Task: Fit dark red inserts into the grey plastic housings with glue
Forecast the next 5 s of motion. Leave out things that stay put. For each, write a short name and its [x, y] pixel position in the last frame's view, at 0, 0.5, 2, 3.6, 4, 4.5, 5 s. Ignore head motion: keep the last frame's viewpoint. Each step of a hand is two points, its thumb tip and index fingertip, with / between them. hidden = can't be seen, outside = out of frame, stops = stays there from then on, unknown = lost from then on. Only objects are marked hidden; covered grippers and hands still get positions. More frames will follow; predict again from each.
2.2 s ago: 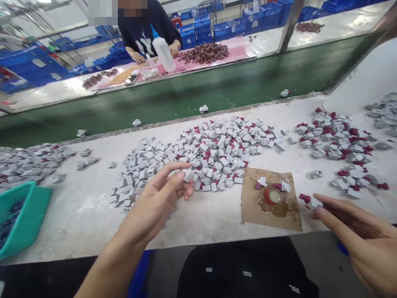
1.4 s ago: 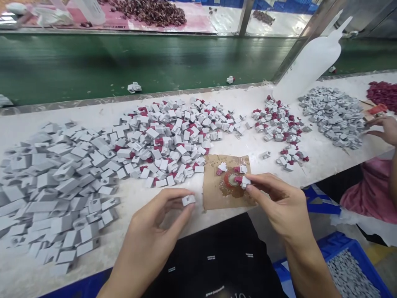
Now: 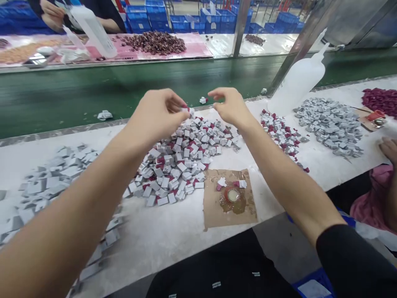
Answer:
grey plastic housing: [185, 110] hidden [122, 136] stops
dark red insert with grey end: [190, 111] hidden [126, 135] stops
grey plastic housing: hidden hidden [81, 277] [166, 241] [183, 230] [235, 198] [230, 198]
dark red insert with grey end: [203, 100] [198, 87] [265, 214] [244, 204] [242, 205] [256, 215] [237, 209]
right hand: [214, 108]/[205, 98] [207, 97]/[204, 94] [272, 210]/[273, 201] [247, 200]/[245, 194] [247, 202]/[243, 196] [257, 200]/[253, 191] [240, 200]/[234, 194]

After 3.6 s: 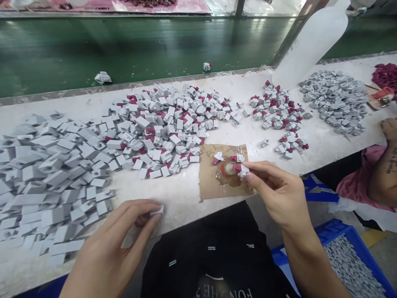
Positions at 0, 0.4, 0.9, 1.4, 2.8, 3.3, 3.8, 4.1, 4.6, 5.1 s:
grey plastic housing: [158, 211] [175, 200] [231, 163] [225, 165] [109, 60] stops
dark red insert with grey end: [241, 170] [238, 171] [255, 166] [235, 167] [113, 57] stops
grey plastic housing: hidden hidden hidden hidden hidden hidden [122, 186] [160, 192] [172, 193] [211, 173]
dark red insert with grey end: hidden [271, 57] [271, 57] [271, 57] hidden hidden [264, 169] [252, 170] [238, 171] [244, 168]
left hand: [158, 216]/[159, 210] [177, 206]/[175, 197] [242, 167]/[239, 160] [231, 167]/[236, 161] [63, 105]/[70, 109] [62, 147]/[59, 150] [133, 185]/[136, 178] [160, 201]/[169, 189] [172, 197]/[174, 193] [221, 177]/[217, 171]
right hand: [243, 172]/[242, 165] [243, 173]/[239, 167] [255, 166]/[251, 158] [236, 168]/[230, 161] unknown

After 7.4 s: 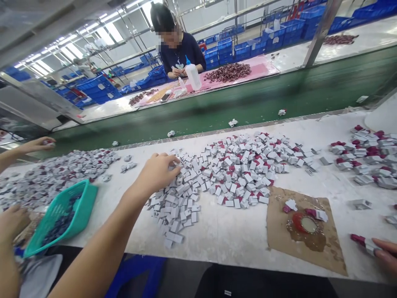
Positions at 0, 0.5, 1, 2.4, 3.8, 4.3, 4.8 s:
grey plastic housing: hidden [181, 162] [194, 166] [328, 220] [235, 139] stops
dark red insert with grey end: hidden hidden [371, 243] [353, 231] [238, 139] stops
dark red insert with grey end: [282, 113] [282, 113] [282, 113] [282, 113] [334, 184] [346, 211] [360, 242]
left hand: [179, 167]/[180, 165] [184, 168]/[185, 166] [198, 167]/[195, 166] [334, 229]/[340, 223] [240, 118]/[236, 114] [200, 165]/[193, 166] [219, 172]/[215, 169]

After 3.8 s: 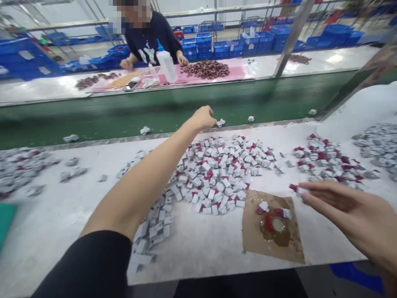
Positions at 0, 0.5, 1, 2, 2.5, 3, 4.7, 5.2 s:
grey plastic housing: hidden hidden [188, 184] [216, 235] [249, 231] [266, 225] [212, 124] [212, 124]
dark red insert with grey end: [298, 190] [305, 212] [314, 236] [288, 227] [297, 231] [285, 236] [215, 123] [215, 123]
grey plastic housing: hidden hidden hidden hidden hidden hidden [166, 138] [166, 157]
dark red insert with grey end: [251, 119] [251, 119] [251, 119] [251, 119] [251, 119] [251, 119] [282, 133] [309, 165]
left hand: [218, 122]/[214, 118] [173, 173]/[165, 174] [195, 184]/[191, 179] [207, 248]/[222, 236] [260, 238]/[254, 232] [283, 237]/[278, 230] [176, 143]/[175, 141] [181, 151]/[169, 156]

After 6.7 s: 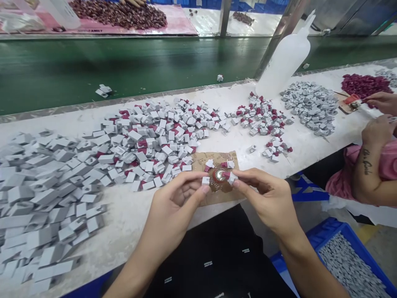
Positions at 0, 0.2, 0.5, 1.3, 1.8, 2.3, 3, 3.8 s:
grey plastic housing: [205, 180] [215, 175] [222, 174] [141, 59] [110, 62] stops
dark red insert with grey end: [230, 176] [235, 173] [235, 174] [149, 64] [116, 60] stops
grey plastic housing: hidden hidden hidden hidden hidden [78, 158] [158, 203] [208, 178]
dark red insert with grey end: [220, 78] [220, 78] [220, 78] [220, 78] [195, 83] [246, 164] [227, 173] [228, 174]
left hand: [211, 184]/[209, 178] [223, 180]/[218, 173] [228, 178]/[224, 173] [161, 87]/[157, 82] [136, 93]/[131, 84] [95, 154]/[84, 162] [156, 209]/[161, 201] [216, 181]/[214, 177]
right hand: [232, 181]/[231, 174] [236, 178]/[238, 169] [235, 177]/[236, 170] [197, 84]/[192, 74] [205, 107]/[205, 103] [249, 167]/[251, 165] [236, 179]/[234, 170] [237, 177]/[234, 167]

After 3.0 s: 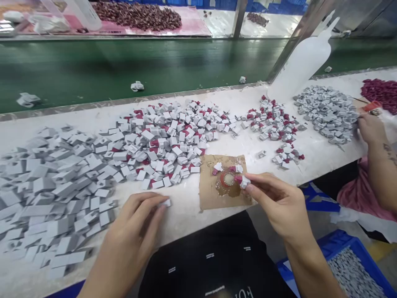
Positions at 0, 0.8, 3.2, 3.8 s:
grey plastic housing: [166, 202] [220, 182] [135, 87] [135, 87]
dark red insert with grey end: [242, 180] [245, 182] [140, 85] [140, 85]
grey plastic housing: hidden hidden [102, 167] [169, 204]
dark red insert with grey end: [243, 80] [243, 80] [259, 177] [242, 183]
left hand: [165, 208]/[169, 200] [227, 186]/[224, 181] [106, 170]/[105, 166] [174, 207]/[173, 202]
right hand: [246, 184]/[244, 175] [248, 183]/[246, 173] [261, 180]/[263, 174] [248, 187]/[243, 181]

